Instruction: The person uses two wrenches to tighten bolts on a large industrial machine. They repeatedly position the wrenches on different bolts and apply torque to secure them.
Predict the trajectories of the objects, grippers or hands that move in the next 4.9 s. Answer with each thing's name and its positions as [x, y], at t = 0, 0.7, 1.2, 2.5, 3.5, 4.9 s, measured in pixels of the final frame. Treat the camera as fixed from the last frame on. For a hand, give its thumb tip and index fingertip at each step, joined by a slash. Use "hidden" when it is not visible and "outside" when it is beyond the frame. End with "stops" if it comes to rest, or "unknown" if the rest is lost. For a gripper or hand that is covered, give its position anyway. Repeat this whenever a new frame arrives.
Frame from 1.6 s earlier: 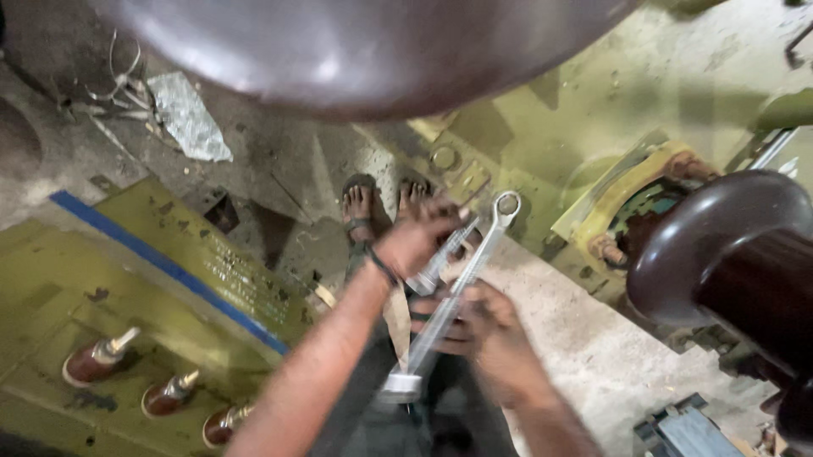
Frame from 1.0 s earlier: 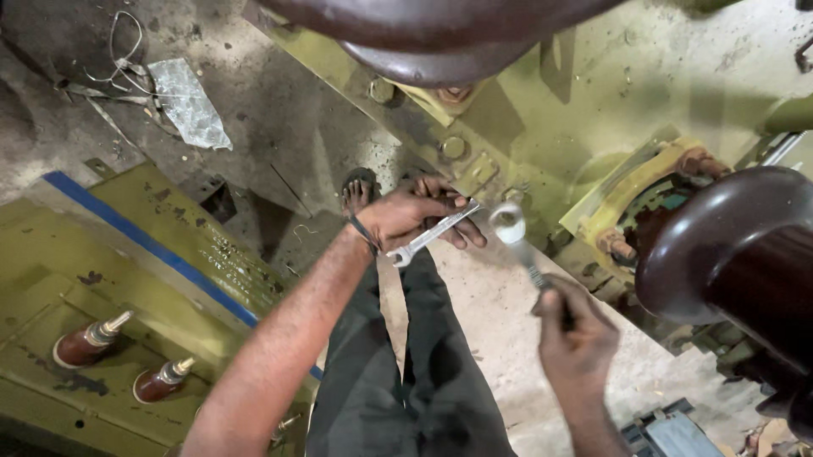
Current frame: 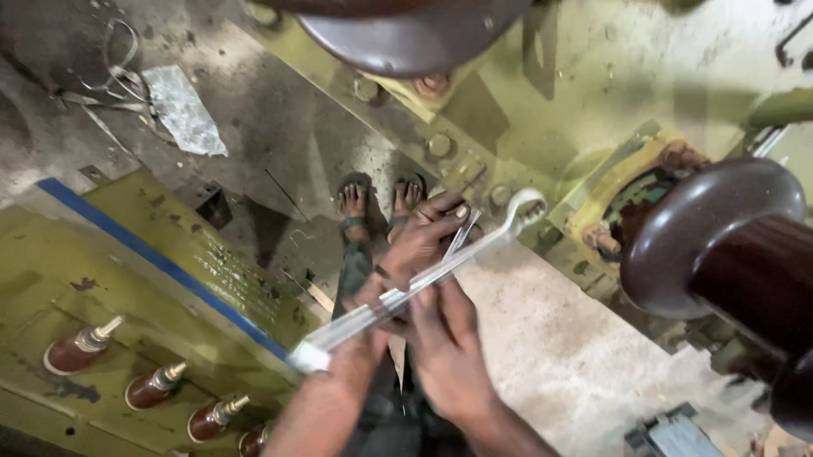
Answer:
long silver ring wrench: [419, 283] [509, 278] [458, 284] [530, 278] [377, 197] [491, 277]
small silver open-end wrench: [457, 241] [428, 232] [447, 245] [417, 218] [489, 259] [436, 241]
left hand: [439, 215]/[446, 205] [455, 207]/[463, 212] [466, 207]/[475, 196] [447, 198]/[454, 199] [468, 260]/[474, 255] [459, 206]/[468, 203]
right hand: [432, 283]/[413, 257] [507, 276]/[489, 292] [448, 297]/[432, 282] [529, 284]/[511, 284] [427, 217]/[403, 201] [487, 291]/[469, 281]

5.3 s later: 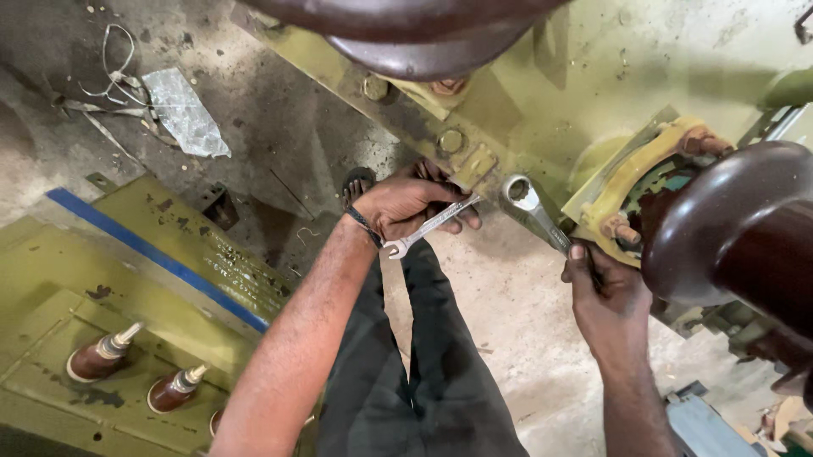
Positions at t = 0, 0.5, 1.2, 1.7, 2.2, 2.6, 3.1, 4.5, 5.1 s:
long silver ring wrench: [565, 245] [451, 278] [550, 263] [531, 260] [463, 279] [417, 244] [541, 280] [471, 277] [565, 234]
small silver open-end wrench: [432, 225] [465, 237] [465, 242] [460, 241] [470, 248] [471, 246] [483, 212] [481, 201] hidden
left hand: [464, 193]/[476, 185] [477, 207]/[484, 199] [474, 210]/[487, 199] [469, 220]/[489, 197] [485, 223]/[498, 200] [412, 256]/[397, 255] [471, 221]/[476, 234] [483, 218]/[488, 217] [496, 172]/[490, 199]
right hand: [571, 253]/[565, 255] [463, 266]/[441, 272] [556, 270]/[538, 268] [537, 270]/[517, 280] [463, 290]/[441, 312] [410, 236]/[391, 249] [550, 298]/[521, 310] [478, 287]/[447, 313] [581, 248]/[567, 275]

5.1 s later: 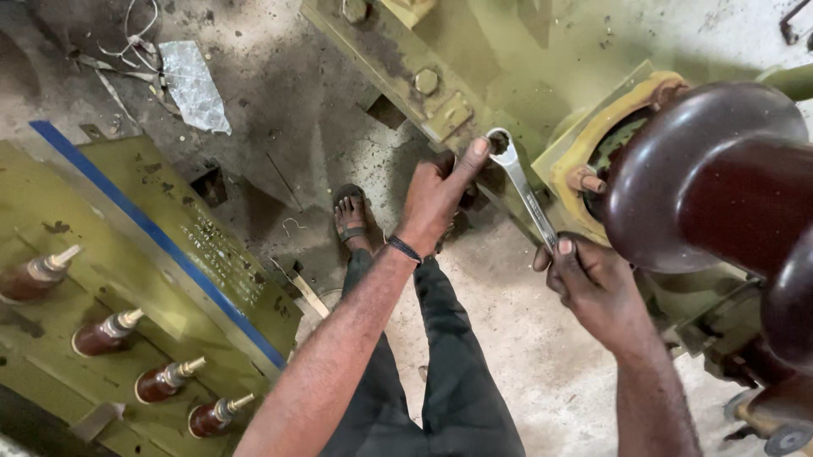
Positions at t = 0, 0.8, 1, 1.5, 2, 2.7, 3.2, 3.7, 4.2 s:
long silver ring wrench: [544, 231] [535, 216] [540, 210] [499, 227] [557, 223] [548, 210] [509, 218] [553, 219] [542, 205]
left hand: [478, 150]/[472, 188] [471, 126]/[464, 174] [476, 120]/[474, 159] [484, 122]/[473, 171] [476, 135]/[470, 183] [471, 114]/[459, 153] [475, 125]/[462, 169] [471, 138]/[454, 186] [466, 119]/[454, 130]
right hand: [559, 246]/[542, 275] [559, 238]/[560, 244] [556, 236]/[562, 244] [464, 301]/[506, 284] [587, 250]/[580, 261] [570, 243]/[568, 254] [516, 294]/[524, 278] [585, 245]/[580, 263] [554, 252]/[568, 255]

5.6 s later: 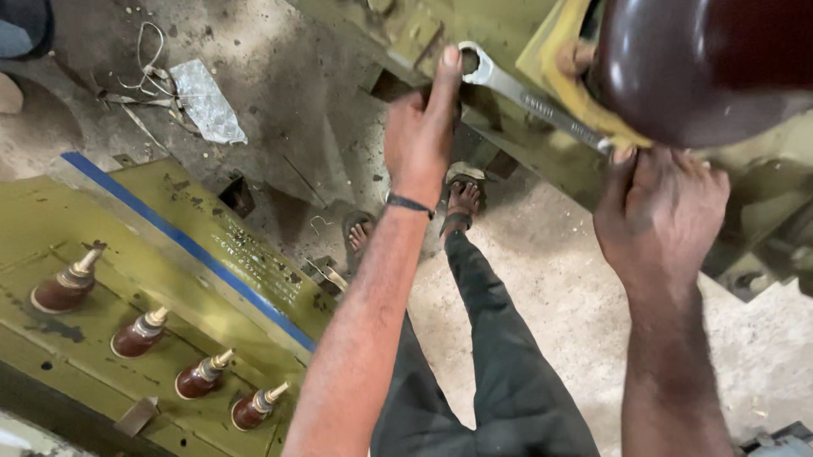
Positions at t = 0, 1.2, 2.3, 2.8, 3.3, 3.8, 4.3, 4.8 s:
long silver ring wrench: [561, 121] [541, 142] [627, 192] [486, 239] [629, 195] [487, 245] [631, 176] [615, 197]
small silver open-end wrench: hidden [434, 128] [459, 182] [491, 193] [472, 180] [469, 179] stops
left hand: [453, 61]/[446, 127] [430, 143]/[435, 121] [491, 154]/[510, 145] [505, 163]/[519, 157] [499, 149]/[507, 150] [513, 172]/[518, 151] [496, 151]/[510, 145] [498, 143]/[511, 140]
right hand: [631, 151]/[636, 165] [563, 160]/[570, 146] [646, 206]/[648, 203] [506, 226]/[489, 231] [638, 197]/[641, 190] [500, 243]/[477, 247] [646, 183]/[649, 181] [633, 206]/[628, 202]

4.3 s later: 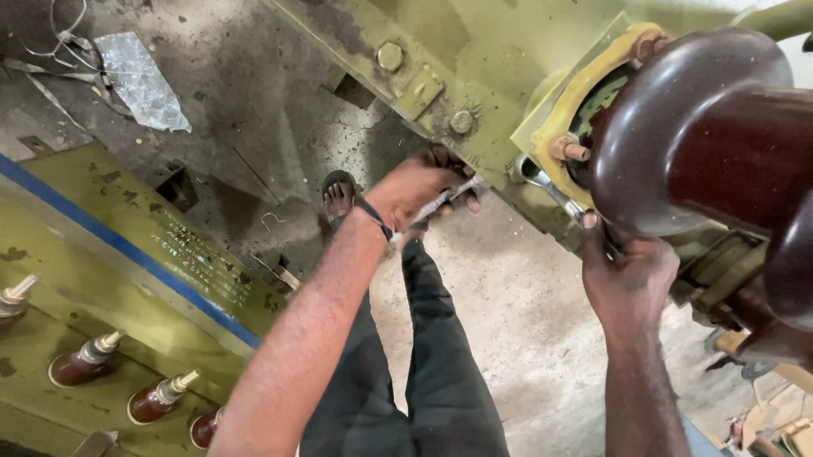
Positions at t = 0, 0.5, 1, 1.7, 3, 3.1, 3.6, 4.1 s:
long silver ring wrench: [579, 216] [565, 231] [496, 264] [548, 242] [509, 268] [511, 265] [521, 263] [463, 270]
small silver open-end wrench: [438, 203] [440, 201] [449, 234] [477, 184] [468, 187] [470, 181] [474, 181] [485, 205]
left hand: [468, 183]/[479, 176] [471, 177]/[482, 175] [470, 189]/[476, 187] [507, 178]/[494, 150] [497, 183]/[494, 153] [495, 179]/[492, 150] [499, 181]/[497, 154] [509, 208]/[498, 185]
right hand: [591, 224]/[592, 221] [579, 240]/[574, 236] [503, 273]/[486, 269] [550, 248]/[536, 248] [517, 250]/[499, 261] [518, 249]/[503, 260] [525, 251]/[511, 264] [493, 247]/[470, 249]

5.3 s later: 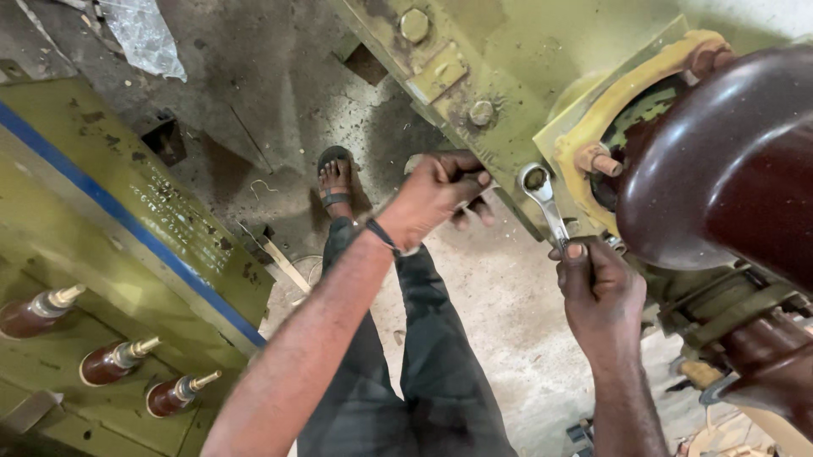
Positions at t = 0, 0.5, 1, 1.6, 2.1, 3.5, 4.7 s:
long silver ring wrench: [564, 246] [495, 266] [546, 259] [559, 254] [515, 266] [496, 272] [491, 269]
small silver open-end wrench: [438, 218] [457, 211] [474, 189] hidden hidden hidden hidden
left hand: [486, 180]/[495, 179] [489, 180]/[492, 184] [504, 183]/[500, 180] [535, 161]/[518, 165] [521, 163]/[504, 182] [531, 167]/[513, 173] [531, 175]/[505, 192]
right hand: [571, 247]/[558, 260] [500, 256]/[482, 254] [547, 258]/[521, 267] [566, 265]/[548, 288] [530, 277]/[499, 312] [503, 287]/[474, 320] [497, 290]/[466, 320]

